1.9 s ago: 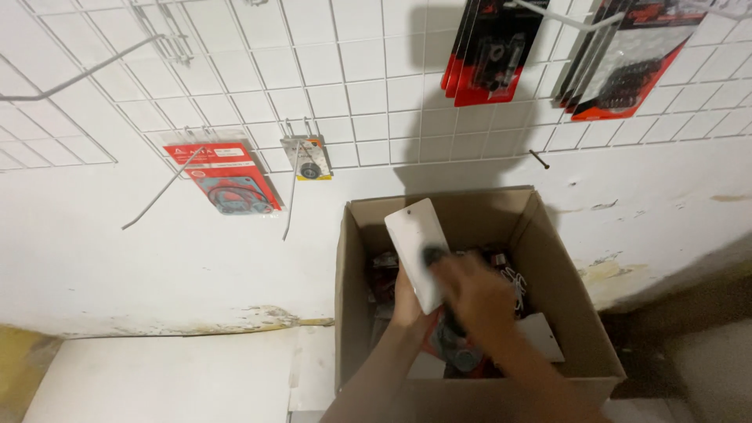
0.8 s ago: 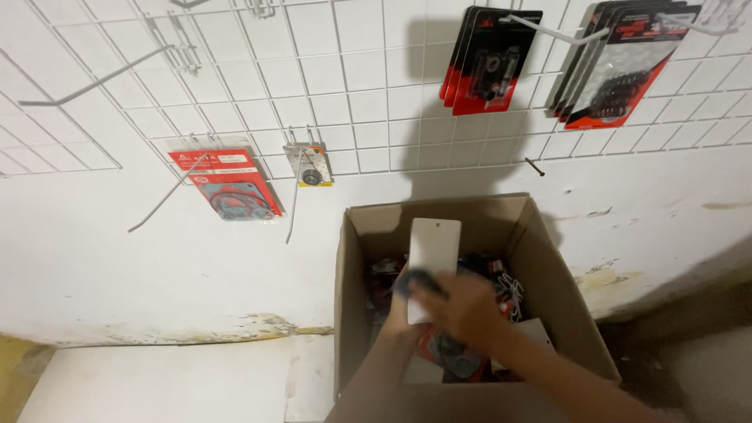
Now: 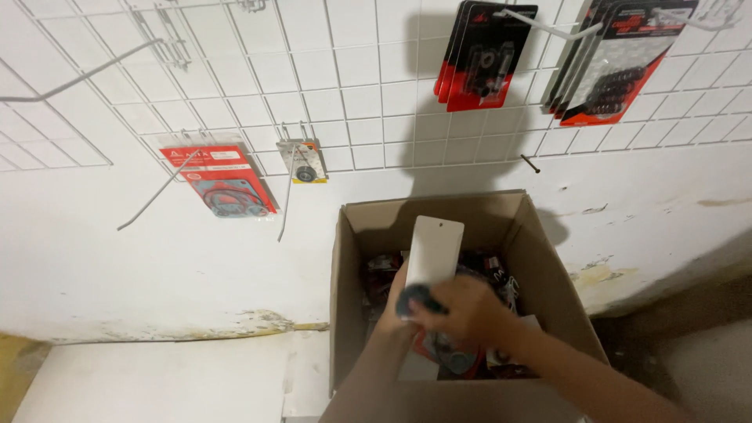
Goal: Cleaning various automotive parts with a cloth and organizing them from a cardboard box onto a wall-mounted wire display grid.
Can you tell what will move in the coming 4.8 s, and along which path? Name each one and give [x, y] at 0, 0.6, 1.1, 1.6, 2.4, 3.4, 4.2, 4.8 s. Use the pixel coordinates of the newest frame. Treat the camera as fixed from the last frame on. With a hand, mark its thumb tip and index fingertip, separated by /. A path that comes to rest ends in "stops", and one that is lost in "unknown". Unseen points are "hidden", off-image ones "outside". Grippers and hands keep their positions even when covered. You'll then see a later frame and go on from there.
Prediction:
carded spring blister pack with white back: [431, 267] [433, 272] [433, 268] [432, 266] [437, 273] [438, 276] [446, 266] [458, 277]
dark gray cloth: [428, 308] [447, 230] [449, 231] [418, 265] [461, 258] [451, 277] [478, 314] [466, 234]
left hand: [401, 265]/[418, 251] [406, 269]/[418, 253] [409, 272]/[417, 254] [413, 273]/[417, 252] [420, 282]/[419, 255] [429, 286]/[419, 255] [450, 261]/[402, 225] [473, 294]/[456, 246]
right hand: [416, 314]/[421, 308] [441, 227]/[439, 214] [442, 232]/[446, 217] [414, 279]/[417, 266] [457, 230]/[467, 217] [445, 256]/[452, 240] [465, 280]/[491, 258] [461, 237]/[465, 222]

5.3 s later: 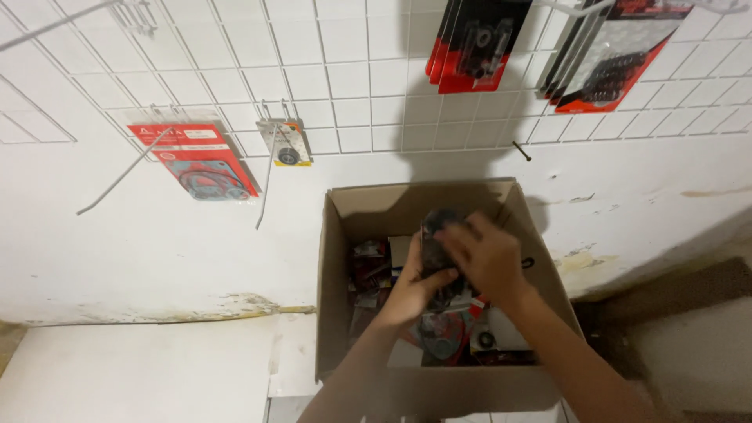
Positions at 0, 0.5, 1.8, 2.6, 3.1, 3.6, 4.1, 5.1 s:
carded spring blister pack with white back: [443, 258] [443, 261] [430, 255] [439, 264] [430, 253] [399, 245] [423, 251] [417, 247]
dark gray cloth: [452, 233] [469, 251] [460, 261] [435, 239] [464, 261] [442, 304] [427, 259] [459, 296]
left hand: [458, 271]/[441, 226] [445, 261]/[453, 247] [403, 216]/[408, 224] [430, 223]/[430, 234] [399, 217]/[409, 230] [360, 237]/[411, 217] [389, 237]/[417, 229] [381, 230]/[406, 221]
right hand: [446, 238]/[449, 227] [462, 232]/[467, 222] [448, 240]/[454, 239] [425, 248]/[426, 247] [453, 250]/[452, 244] [436, 286]/[440, 276] [403, 239]/[410, 230] [442, 253]/[454, 237]

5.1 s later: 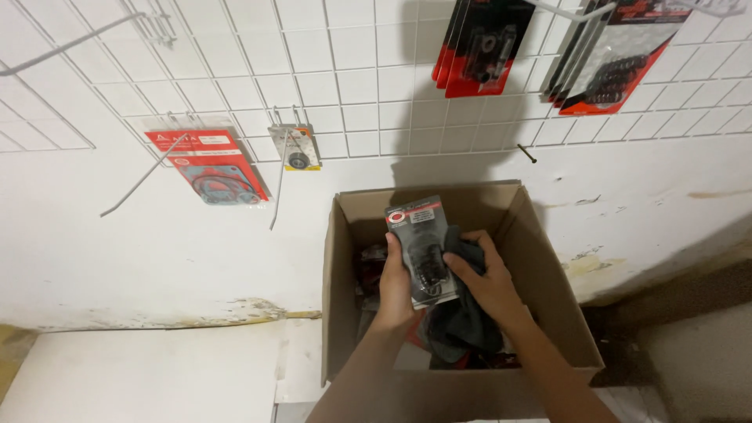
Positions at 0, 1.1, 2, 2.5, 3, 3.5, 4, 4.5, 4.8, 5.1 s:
carded spring blister pack with white back: [423, 251] [413, 247] [437, 261] [442, 262] [444, 269] [447, 273] [444, 267] [437, 261] stops
dark gray cloth: [465, 300] [449, 265] [430, 297] [434, 266] [449, 233] [456, 229] [435, 273] [428, 307] [451, 242] [456, 237]
left hand: [387, 235]/[412, 227] [383, 242]/[419, 226] [415, 236]/[421, 242] [415, 247]/[434, 252] [430, 243]/[440, 255] [433, 247]/[449, 253] [426, 251]/[449, 256] [419, 255]/[432, 260] [434, 263]/[443, 270] [422, 259]/[429, 264]
right hand: [447, 257]/[459, 242] [445, 252]/[454, 239] [419, 307]/[417, 290] [428, 284]/[452, 282] [444, 252]/[449, 237] [450, 236]/[456, 229] [432, 291]/[444, 286] [420, 310]/[427, 307] [444, 258]/[464, 254] [454, 255]/[457, 244]

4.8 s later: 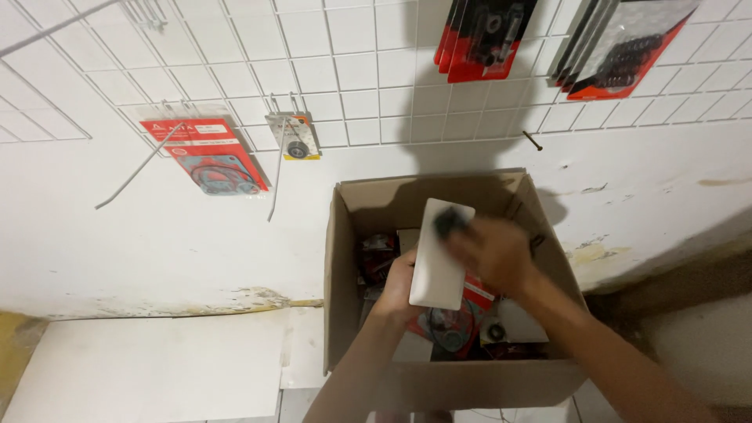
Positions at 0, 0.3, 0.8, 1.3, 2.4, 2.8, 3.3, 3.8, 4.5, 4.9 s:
carded spring blister pack with white back: [442, 254] [440, 252] [442, 253] [446, 253] [439, 247] [442, 247] [434, 239] [429, 234] [450, 233] [467, 250]
dark gray cloth: [455, 229] [460, 224] [473, 213] [442, 227] [458, 214] [442, 252] [449, 289] [501, 280] [482, 281] [485, 218]
left hand: [436, 251]/[446, 258] [425, 246]/[432, 252] [424, 246]/[431, 252] [437, 247]/[437, 257] [426, 243]/[433, 248] [425, 238]/[435, 248] [422, 234]/[437, 215] [449, 236]/[404, 212] [456, 245]/[440, 212] [467, 277]/[463, 234]
right hand: [447, 246]/[468, 242] [457, 243]/[461, 232] [461, 231]/[469, 218] [449, 236]/[445, 226] [445, 229]/[456, 215] [440, 267]/[446, 261] [432, 298]/[448, 265] [517, 238]/[521, 237] [473, 250]/[485, 242] [474, 218]/[481, 210]

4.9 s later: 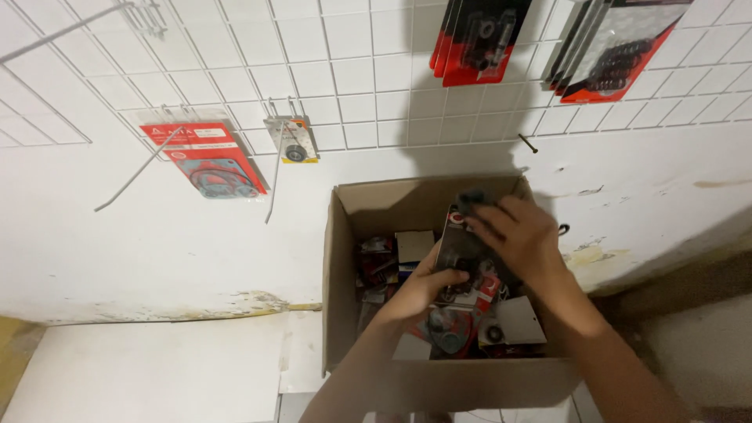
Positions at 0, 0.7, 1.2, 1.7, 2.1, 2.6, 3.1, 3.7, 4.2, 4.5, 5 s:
carded spring blister pack with white back: [465, 250] [445, 250] [416, 239] [417, 243] [443, 250] [426, 245] [421, 241] [449, 263] [448, 255] [440, 251] [407, 240]
dark gray cloth: [483, 219] [457, 247] [451, 269] [476, 282] [448, 265] [437, 280] [436, 293] [451, 232] [464, 212] [472, 242] [441, 298]
left hand: [465, 277]/[462, 235] [407, 221]/[440, 224] [384, 223]/[431, 207] [377, 227]/[430, 209] [415, 216]/[434, 228] [397, 209]/[414, 220] [389, 226]/[435, 214] [442, 225]/[448, 225] [429, 228]/[436, 230] [407, 226]/[437, 222] [366, 227]/[413, 202]
right hand: [471, 219]/[479, 210] [443, 261]/[448, 249] [444, 273]/[450, 272] [474, 258]/[478, 242] [443, 257]/[447, 251] [431, 290]/[426, 279] [433, 295]/[425, 281] [458, 247]/[445, 241] [454, 221]/[455, 214] [464, 246]/[464, 235] [438, 295]/[438, 285]

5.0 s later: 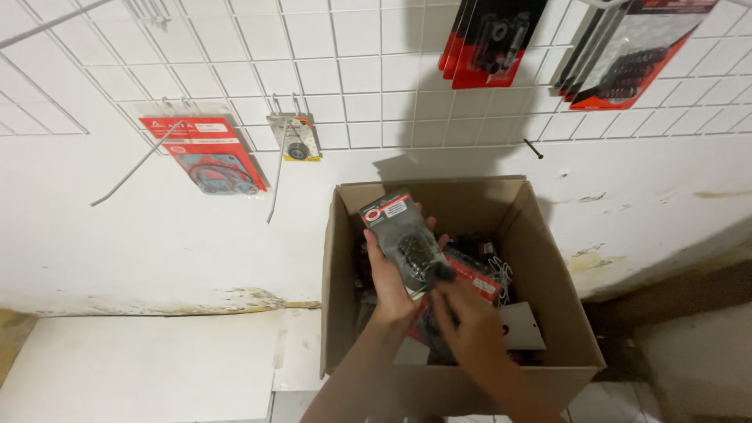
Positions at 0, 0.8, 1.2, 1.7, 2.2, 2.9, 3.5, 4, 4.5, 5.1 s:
carded spring blister pack with white back: [405, 243] [419, 253] [420, 248] [413, 253] [429, 251] [445, 263] [431, 251] [415, 254] [426, 249] [427, 256]
dark gray cloth: [439, 303] [433, 270] [432, 281] [452, 320] [435, 270] [447, 217] [458, 236] [450, 276] [434, 267] [464, 292]
left hand: [364, 230]/[412, 205] [391, 229]/[431, 225] [395, 236]/[430, 221] [377, 231]/[428, 219] [398, 225]/[438, 228] [430, 223]/[433, 228] [403, 224]/[412, 223] [376, 225]/[423, 213] [394, 243]/[416, 214] [392, 218]/[430, 213]
right hand: [436, 300]/[436, 290] [420, 271]/[425, 266] [423, 276]/[423, 262] [451, 303]/[454, 292] [420, 272]/[426, 261] [439, 218]/[459, 220] [448, 241]/[453, 235] [444, 262]/[444, 261] [418, 258]/[421, 249] [460, 261]/[457, 256]

